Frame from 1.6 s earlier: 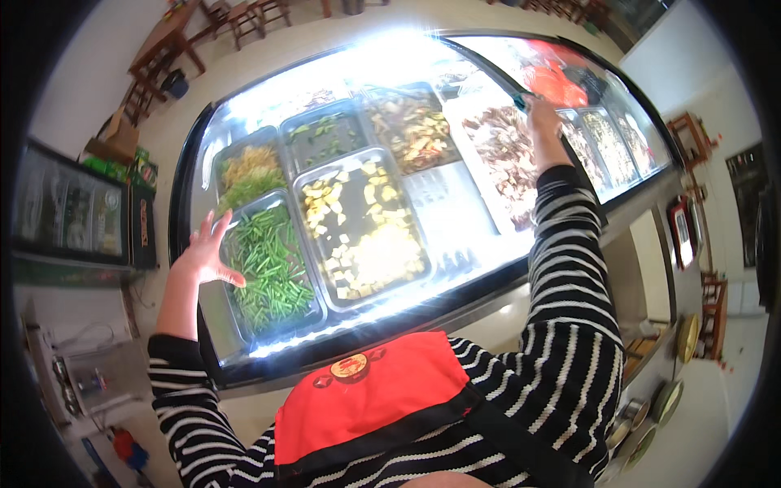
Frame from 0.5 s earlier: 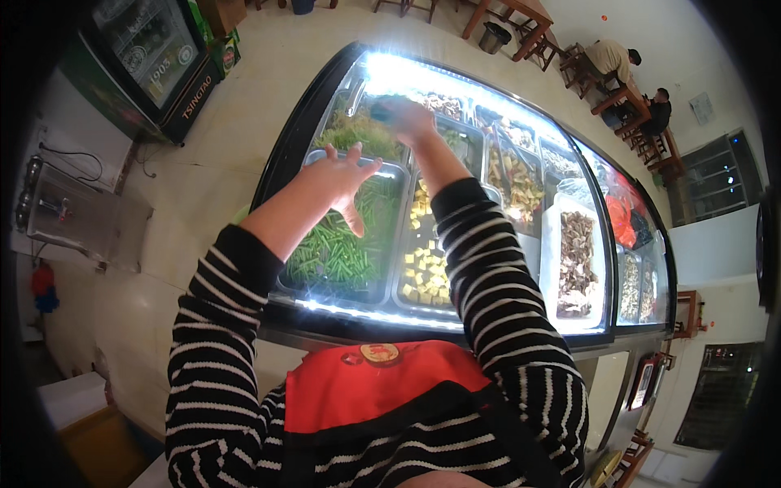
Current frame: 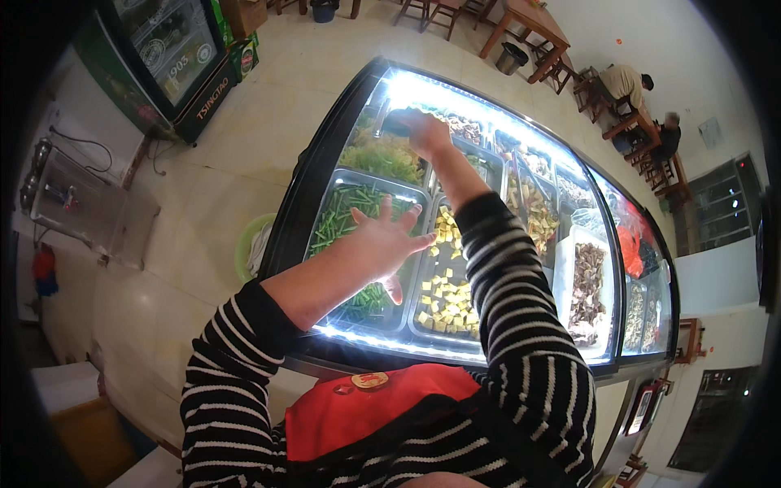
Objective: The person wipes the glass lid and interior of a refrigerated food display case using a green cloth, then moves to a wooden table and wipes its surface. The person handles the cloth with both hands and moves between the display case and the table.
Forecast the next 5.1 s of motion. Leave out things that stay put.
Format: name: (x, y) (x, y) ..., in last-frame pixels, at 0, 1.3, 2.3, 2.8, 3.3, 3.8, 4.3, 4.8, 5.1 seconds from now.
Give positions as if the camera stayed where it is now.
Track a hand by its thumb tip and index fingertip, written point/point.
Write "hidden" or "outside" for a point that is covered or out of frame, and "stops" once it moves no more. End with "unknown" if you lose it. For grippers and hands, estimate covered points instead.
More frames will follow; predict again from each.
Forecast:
green cloth: (399, 121) (340, 182) (576, 322) (524, 320) (542, 298) (635, 331) (655, 339) (638, 333) (665, 339)
left hand: (389, 301)/(433, 237) (336, 301)/(334, 260) (445, 337)/(478, 256) (480, 345)/(511, 277) (483, 336)/(508, 281) (588, 346)/(605, 318) (595, 348)/(604, 321) (589, 339)/(606, 299) (589, 347)/(604, 299)
right hand: (413, 132)/(393, 119) (365, 193)/(332, 175) (574, 345)/(574, 323) (537, 340)/(529, 324) (544, 320)/(540, 306) (627, 347)/(631, 334) (656, 344)/(655, 335) (638, 347)/(638, 336) (664, 343)/(666, 333)

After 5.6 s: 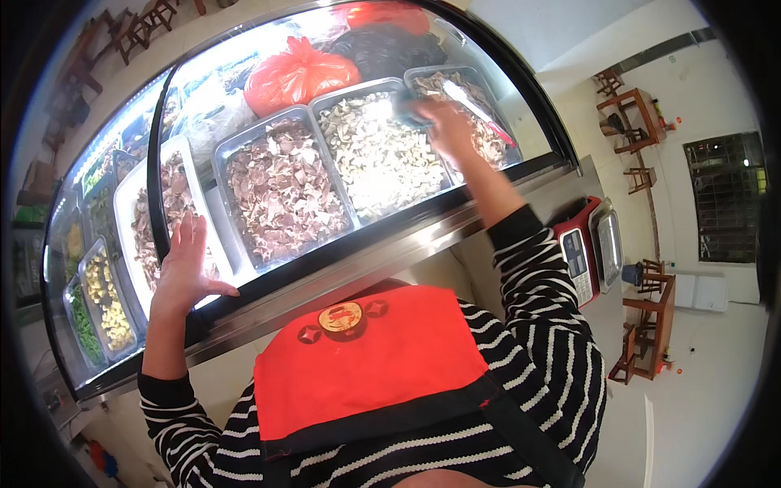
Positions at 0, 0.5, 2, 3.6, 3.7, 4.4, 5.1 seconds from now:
green cloth: (409, 110) (321, 99) (486, 64) (358, 27) (354, 27) (270, 44) (202, 112)
left hand: (229, 297)/(198, 216) (200, 270)/(173, 211) (248, 194)/(238, 129) (255, 249)/(244, 181) (256, 248)/(245, 179) (255, 243)/(247, 176) (253, 247)/(253, 174)
right hand: (432, 129)/(414, 113) (346, 117)/(322, 99) (487, 66)/(485, 63) (340, 25)/(347, 26) (345, 24)/(354, 25) (267, 44)/(276, 44) (230, 105)/(207, 107)

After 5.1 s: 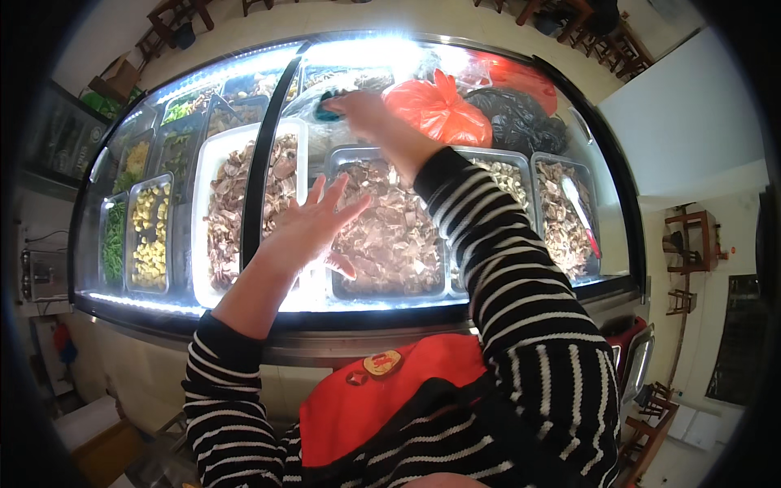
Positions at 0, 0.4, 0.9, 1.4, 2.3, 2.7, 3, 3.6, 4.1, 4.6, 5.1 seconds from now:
green cloth: (328, 106) (551, 162) (412, 255) (620, 245) (333, 285) (266, 327) (160, 325) (322, 335) (602, 278) (386, 338) (138, 309)
left hand: (342, 271)/(369, 199) (359, 233)/(363, 180) (304, 274)/(319, 218) (349, 350)/(335, 308) (213, 411)/(203, 394) (196, 408)/(189, 392) (213, 408)/(206, 391) (229, 405)/(227, 386) (257, 388)/(258, 368) (214, 405)/(210, 386) (162, 412)/(157, 399)
right hand: (360, 113)/(335, 103) (558, 176)/(553, 153) (447, 280)/(415, 255) (621, 258)/(624, 237) (374, 300)/(329, 285) (303, 343)/(259, 326) (184, 346)/(158, 326) (347, 351)/(317, 338) (610, 289)/(603, 268) (401, 348)/(376, 319) (153, 318)/(128, 303)

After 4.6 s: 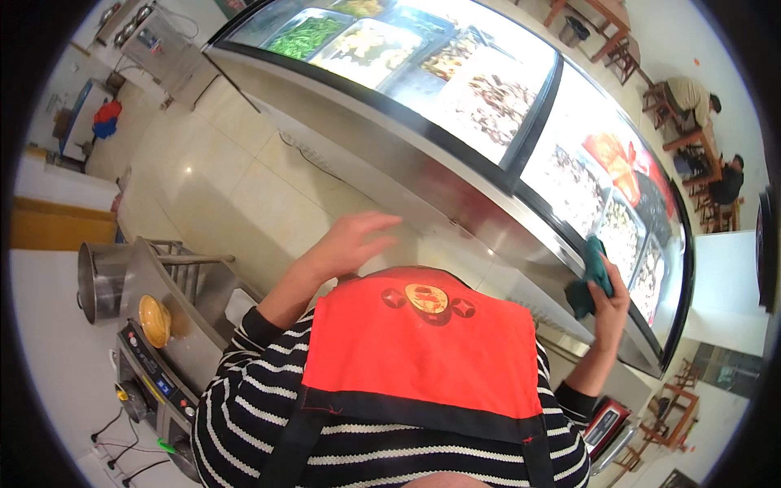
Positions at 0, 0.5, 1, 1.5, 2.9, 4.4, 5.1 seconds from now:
green cloth: (591, 276) (375, 101) (251, 52) (230, 48) outside (293, 39) (347, 3)
left hand: (390, 243)/(396, 223) (250, 215)/(255, 198) (214, 189)/(214, 177) (190, 149)/(194, 142) (218, 29)/(227, 23) outside outside
right hand: (592, 289)/(598, 259) (386, 121)/(371, 86) (258, 60)/(251, 44) (237, 55)/(228, 45) outside (280, 44)/(297, 37) (330, 8)/(348, 2)

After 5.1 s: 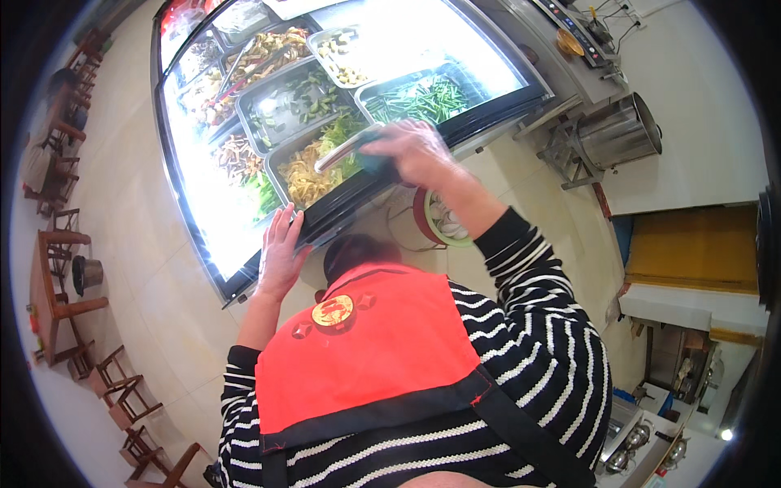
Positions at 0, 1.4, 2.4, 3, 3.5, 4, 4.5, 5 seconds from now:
green cloth: (373, 154) (515, 67) (485, 95) (305, 211) (296, 190) (313, 194) (232, 261) (236, 259)
left hand: (308, 249)/(302, 213) (332, 232)/(323, 194) (341, 226)/(331, 188) (267, 253)/(265, 239) (264, 266)/(255, 256) (265, 290)/(246, 280) stops
right hand: (404, 149)/(373, 147) (521, 74)/(506, 55) (496, 107)/(465, 87) (327, 202)/(299, 210) (286, 224)/(268, 232) (331, 187)/(299, 198) (233, 252)/(229, 262) (245, 259)/(245, 258)

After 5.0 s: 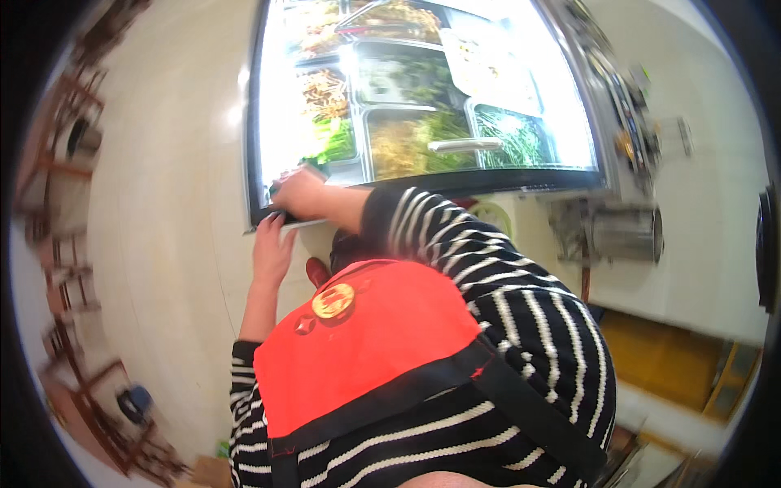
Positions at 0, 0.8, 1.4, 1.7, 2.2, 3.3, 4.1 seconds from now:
green cloth: (278, 192) (560, 143) (559, 141) (542, 137) (536, 131) (573, 167) (516, 110)
sliding glass lid with black frame: (421, 67) (421, 67) (421, 67) (421, 67) (416, 63) (424, 46) (415, 31)
left hand: (293, 232)/(280, 215) (448, 171)/(458, 134) (437, 174)/(450, 137) (452, 189)/(451, 140) (455, 204)/(453, 143) (431, 109)/(442, 99) (416, 87)/(421, 78)
right hand: (289, 196)/(288, 194) (562, 157)/(558, 136) (562, 156)/(556, 133) (548, 156)/(541, 130) (541, 148)/(537, 123) (585, 161)/(587, 156) (539, 114)/(532, 103)

